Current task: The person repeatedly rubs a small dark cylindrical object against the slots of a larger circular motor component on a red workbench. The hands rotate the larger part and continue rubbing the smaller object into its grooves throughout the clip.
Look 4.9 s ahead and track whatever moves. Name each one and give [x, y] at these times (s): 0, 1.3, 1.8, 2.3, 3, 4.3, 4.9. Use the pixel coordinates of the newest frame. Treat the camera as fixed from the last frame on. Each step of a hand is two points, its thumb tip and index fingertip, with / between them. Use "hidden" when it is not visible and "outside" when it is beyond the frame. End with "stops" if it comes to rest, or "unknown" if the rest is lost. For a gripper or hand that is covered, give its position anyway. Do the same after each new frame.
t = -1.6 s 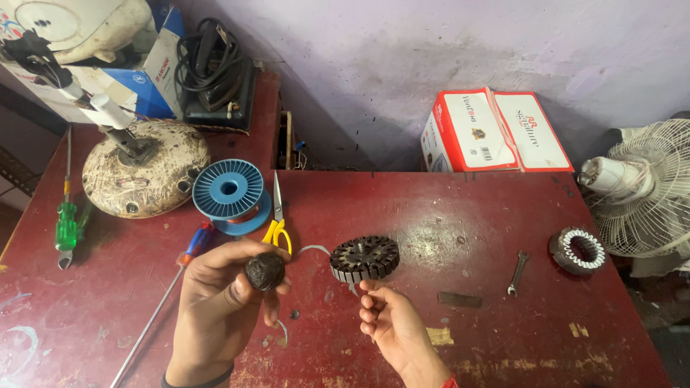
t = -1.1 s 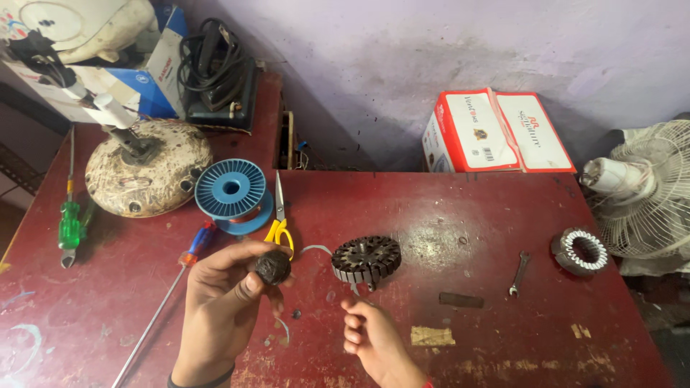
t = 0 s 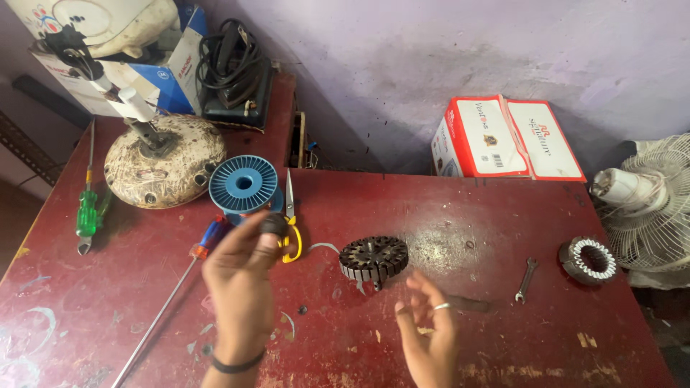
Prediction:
small dark ball of wound wire: [275, 226] [379, 275] [381, 273] [358, 268] [346, 351] [357, 360] [389, 256]
left hand: [272, 236]/[267, 214] [374, 283]/[390, 259] [375, 283]/[384, 262] [354, 273]/[357, 256] [335, 356]/[355, 339] [346, 374]/[367, 346] [383, 261]/[387, 241]
right hand: [399, 308]/[414, 277] [394, 260]/[392, 260] [390, 259]/[390, 260] [351, 306]/[346, 305] [374, 297]/[373, 296] [388, 285]/[388, 286] [395, 286]/[393, 282]

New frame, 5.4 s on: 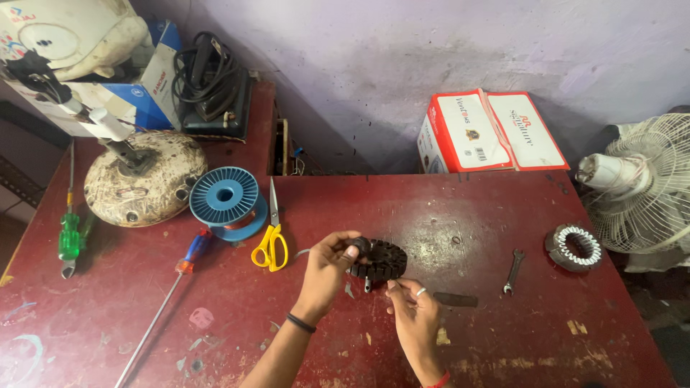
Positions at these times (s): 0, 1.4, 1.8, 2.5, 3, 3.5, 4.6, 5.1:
small dark ball of wound wire: [359, 247] [337, 247] [335, 244] [333, 245] [335, 245] [333, 248] [363, 247] [382, 278]
left hand: [357, 249]/[360, 237] [333, 247]/[337, 236] [329, 245]/[335, 233] [326, 246]/[332, 236] [330, 245]/[335, 236] [328, 247]/[334, 238] [359, 255]/[359, 235] [380, 290]/[386, 267]
right hand: [392, 288]/[389, 285] [395, 256]/[391, 262] [369, 292]/[368, 304] [386, 295]/[386, 308] [388, 300]/[394, 310] [394, 305]/[390, 301] [363, 282]/[359, 270] [400, 263]/[400, 255]

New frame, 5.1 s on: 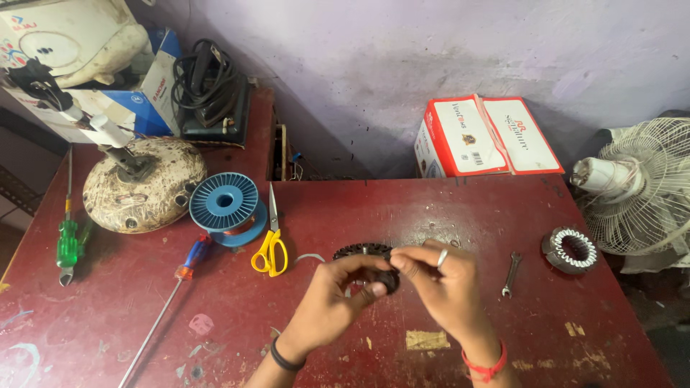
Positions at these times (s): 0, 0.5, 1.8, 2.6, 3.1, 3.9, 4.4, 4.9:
small dark ball of wound wire: [385, 279] [369, 258] [355, 283] [365, 346] [359, 312] [368, 382] [371, 387] [374, 386]
left hand: [383, 291]/[389, 268] [365, 266]/[363, 242] [348, 294]/[361, 260] [360, 361]/[376, 336] [354, 325]/[365, 291] outside/[377, 379] outside outside/[389, 386]
right hand: [402, 264]/[402, 256] [367, 318]/[368, 314] [362, 277]/[368, 264] [379, 296]/[379, 293] [361, 283]/[362, 274] [370, 296]/[371, 294] [398, 293]/[398, 292] [390, 269]/[385, 269]

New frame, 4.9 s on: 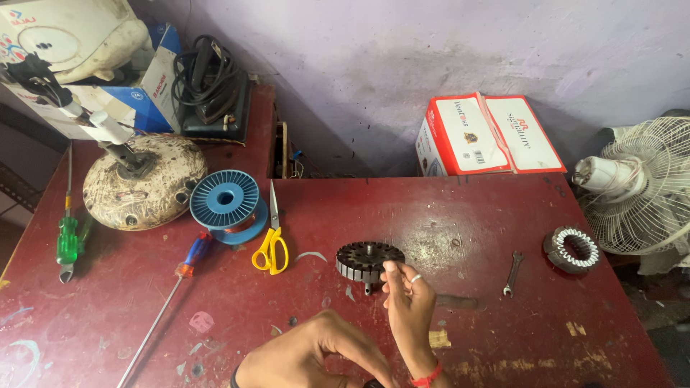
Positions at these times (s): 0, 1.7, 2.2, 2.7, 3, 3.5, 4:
small dark ball of wound wire: [373, 385] hidden hidden hidden [308, 266] [337, 250] [336, 251]
right hand: [389, 267]/[385, 267] [388, 296]/[381, 297] [399, 273]/[389, 273] [383, 302]/[376, 301] [402, 289]/[392, 289] [387, 283]/[374, 283] [367, 347]/[358, 347]

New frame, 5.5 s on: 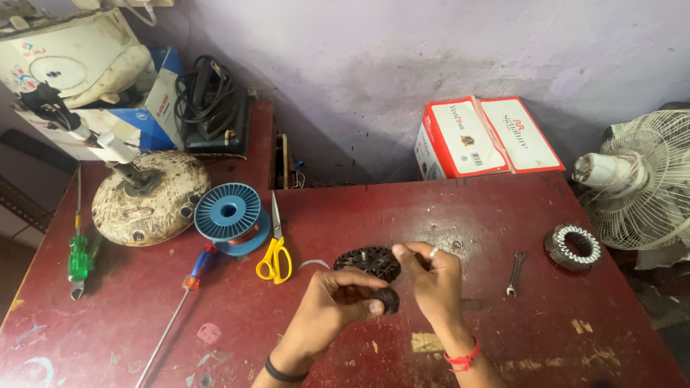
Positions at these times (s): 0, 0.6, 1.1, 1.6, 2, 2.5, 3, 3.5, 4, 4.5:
small dark ball of wound wire: [386, 301] [362, 271] [352, 257] [364, 265] [368, 269] [362, 358] [368, 375] [365, 316] [349, 311] [349, 312]
left hand: [381, 306]/[384, 284] [356, 284]/[355, 262] [348, 262]/[353, 249] [357, 270]/[362, 249] [363, 276]/[368, 252] [353, 362]/[377, 347] [353, 378]/[381, 375] [360, 325]/[360, 259] [345, 315]/[354, 262] [346, 319]/[355, 264]
right hand: [395, 257]/[392, 261] [357, 305]/[357, 307] [360, 290]/[350, 289] [379, 286]/[380, 280] [381, 275]/[380, 268] [373, 301]/[374, 295] [375, 301]/[376, 298] [387, 294]/[386, 292] [396, 297]/[392, 297] [377, 284]/[370, 286]

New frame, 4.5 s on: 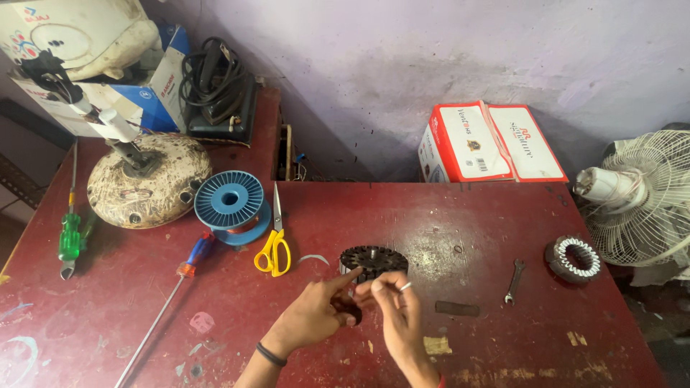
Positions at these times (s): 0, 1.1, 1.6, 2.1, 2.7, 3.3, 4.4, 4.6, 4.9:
small dark ball of wound wire: [351, 314] [343, 308] [343, 302] [364, 277] [375, 283] [372, 279] [366, 350] [375, 358] [372, 330]
left hand: [348, 321]/[360, 265] [340, 315]/[355, 266] [339, 309]/[352, 271] [359, 287]/[363, 266] [372, 299]/[370, 270] [372, 293]/[370, 269] [361, 369]/[383, 338] [366, 379]/[386, 349] [369, 358]/[381, 316]
right hand: [382, 286]/[374, 288] [363, 304]/[358, 311] [391, 360]/[392, 328] [378, 320]/[388, 284] [370, 280]/[365, 278] [371, 291]/[368, 291] [374, 311]/[373, 308] [391, 284]/[391, 276] [367, 276]/[367, 271]

